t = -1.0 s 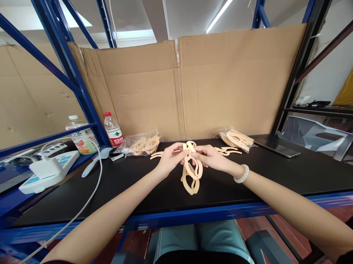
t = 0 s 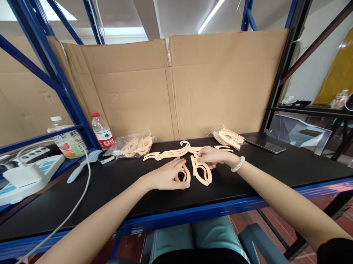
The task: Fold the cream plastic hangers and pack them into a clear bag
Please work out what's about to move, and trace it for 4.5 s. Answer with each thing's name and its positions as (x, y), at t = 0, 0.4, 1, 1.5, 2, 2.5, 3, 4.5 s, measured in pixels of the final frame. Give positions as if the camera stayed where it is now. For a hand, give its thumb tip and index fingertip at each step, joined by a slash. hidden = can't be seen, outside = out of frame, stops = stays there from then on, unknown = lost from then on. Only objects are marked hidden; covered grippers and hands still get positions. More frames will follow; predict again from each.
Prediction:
cream folding plastic hanger: (202, 171) (200, 174) (196, 170) (195, 172) stops
cream folding plastic hanger: (186, 150) (186, 150) (186, 150) (186, 150) (186, 149) (187, 149) (187, 146) (185, 136)
left hand: (188, 187)/(188, 162) (188, 185)/(187, 159) (188, 187)/(189, 160) (190, 187)/(195, 163) (172, 155)/(175, 153) (169, 158)/(170, 157) (164, 151)/(166, 151) (166, 148)/(168, 141)
right hand: (198, 165)/(202, 164) (197, 175)/(190, 159) (200, 183)/(185, 159) (203, 182)/(200, 173) (207, 150)/(205, 150) (211, 154)/(210, 154) (213, 144)/(212, 147) (214, 138)/(207, 133)

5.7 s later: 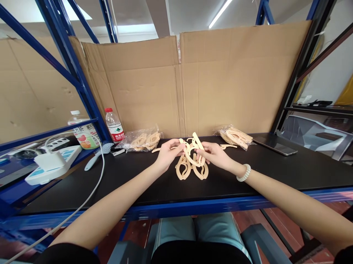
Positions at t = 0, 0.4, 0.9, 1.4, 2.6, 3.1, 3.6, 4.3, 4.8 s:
cream folding plastic hanger: (183, 169) (183, 169) (183, 169) (183, 169) (181, 159) (181, 162) stops
cream folding plastic hanger: (201, 170) (201, 170) (201, 170) (201, 170) (195, 163) stops
cream folding plastic hanger: (192, 153) (196, 156) (197, 158) (208, 155) (205, 159) (210, 161) stops
left hand: (186, 144)/(186, 143) (190, 146)/(189, 145) (192, 148)/(191, 147) (190, 148)/(188, 142) (199, 174)/(198, 154) (185, 158)/(189, 147) (183, 165)/(187, 156) (170, 153)/(173, 148) (172, 151)/(173, 152)
right hand: (196, 151)/(194, 152) (194, 155)/(195, 159) (192, 151)/(197, 155) (203, 145)/(207, 147) (191, 165)/(192, 152) (210, 148)/(204, 145) (209, 158)/(205, 161) (223, 144)/(218, 145) (212, 149)/(211, 150)

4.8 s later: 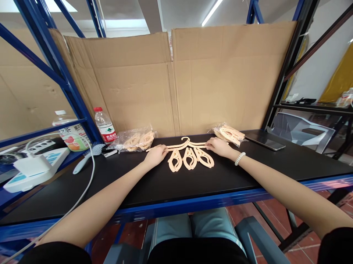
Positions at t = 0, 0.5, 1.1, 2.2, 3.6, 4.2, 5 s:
cream folding plastic hanger: (188, 143) (189, 134) (188, 133) (188, 135) (187, 154) (191, 153) (186, 161)
left hand: (167, 151)/(168, 151) (165, 142)/(166, 141) (166, 140)/(167, 140) (163, 142)/(171, 138) (175, 140)/(174, 135) (184, 147)/(182, 143) (183, 144)/(181, 147)
right hand: (207, 147)/(206, 148) (211, 136)/(211, 138) (213, 134)/(211, 135) (214, 132)/(211, 133) (201, 137)/(200, 132) (193, 145)/(191, 137) (190, 153)/(181, 145)

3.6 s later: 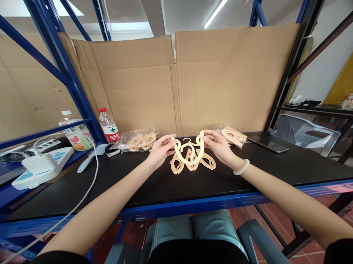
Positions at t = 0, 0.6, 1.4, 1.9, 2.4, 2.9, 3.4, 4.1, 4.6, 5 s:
cream folding plastic hanger: (189, 155) (194, 154) (187, 163) (160, 159) (164, 165) stops
left hand: (177, 141)/(177, 136) (186, 149)/(184, 144) (186, 146)/(183, 148) (168, 145)/(163, 147) (169, 157)/(165, 156) (170, 164)/(174, 154) (169, 160)/(172, 152) (168, 162)/(169, 158) (167, 170)/(172, 161) (163, 148)/(162, 147)
right hand: (203, 138)/(202, 134) (195, 147)/(193, 138) (192, 155)/(183, 146) (202, 142)/(197, 139) (203, 141)/(200, 141) (211, 135)/(208, 136) (214, 134)/(211, 134) (217, 134)/(213, 133) (216, 134)/(212, 134) (223, 133)/(219, 131)

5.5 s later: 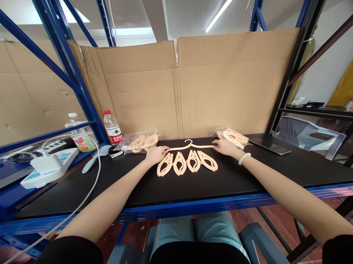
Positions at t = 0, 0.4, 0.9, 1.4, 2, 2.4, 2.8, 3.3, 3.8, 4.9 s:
cream folding plastic hanger: (191, 145) (191, 145) (193, 136) (186, 135) (187, 136) (187, 138) (188, 155) (192, 157) (194, 159) (211, 148)
left hand: (166, 151)/(169, 150) (167, 151)/(167, 152) (168, 146)/(168, 147) (172, 147)/(172, 141) (169, 144)/(172, 139) (172, 145)/(172, 139) (173, 140)/(172, 140) (186, 149)/(185, 147) (190, 153)/(187, 149) (177, 142)/(177, 140)
right hand: (214, 146)/(212, 144) (213, 147)/(212, 149) (219, 138)/(218, 141) (213, 140)/(212, 141) (210, 142)/(207, 138) (211, 141)/(207, 137) (206, 141)/(203, 135) (195, 150)/(192, 150) (193, 155)/(188, 153) (206, 140)/(210, 146)

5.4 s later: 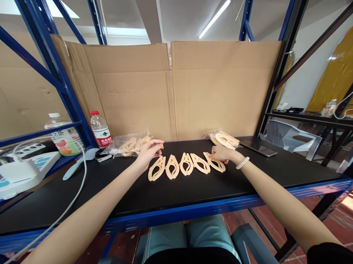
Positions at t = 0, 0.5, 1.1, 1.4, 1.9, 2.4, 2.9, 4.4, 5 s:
cream folding plastic hanger: (172, 167) (172, 164) (170, 150) stops
cream folding plastic hanger: (186, 164) (186, 164) (182, 149) stops
cream folding plastic hanger: (201, 164) (199, 160) (191, 148) (191, 145) stops
cream folding plastic hanger: (157, 169) (158, 165) (159, 151) stops
cream folding plastic hanger: (215, 162) (212, 159) (204, 149) (202, 145) stops
empty clear plastic bag: (127, 142) (127, 142) (127, 142) (127, 142) (127, 142) (130, 142) (133, 143) (180, 170) (178, 171)
left hand: (165, 145)/(164, 144) (182, 186)/(184, 168) (182, 162)/(180, 150) (181, 158)/(180, 147) (170, 150)/(173, 140) (145, 146)/(140, 136) (145, 139)/(149, 138) (185, 173)/(186, 157) (183, 172)/(184, 156)
right hand: (208, 157)/(214, 158) (197, 180)/(189, 163) (183, 159)/(182, 150) (180, 155)/(180, 147) (183, 152)/(184, 147) (182, 152)/(184, 153) (189, 145)/(190, 149) (190, 167)/(189, 167) (184, 158)/(187, 159)

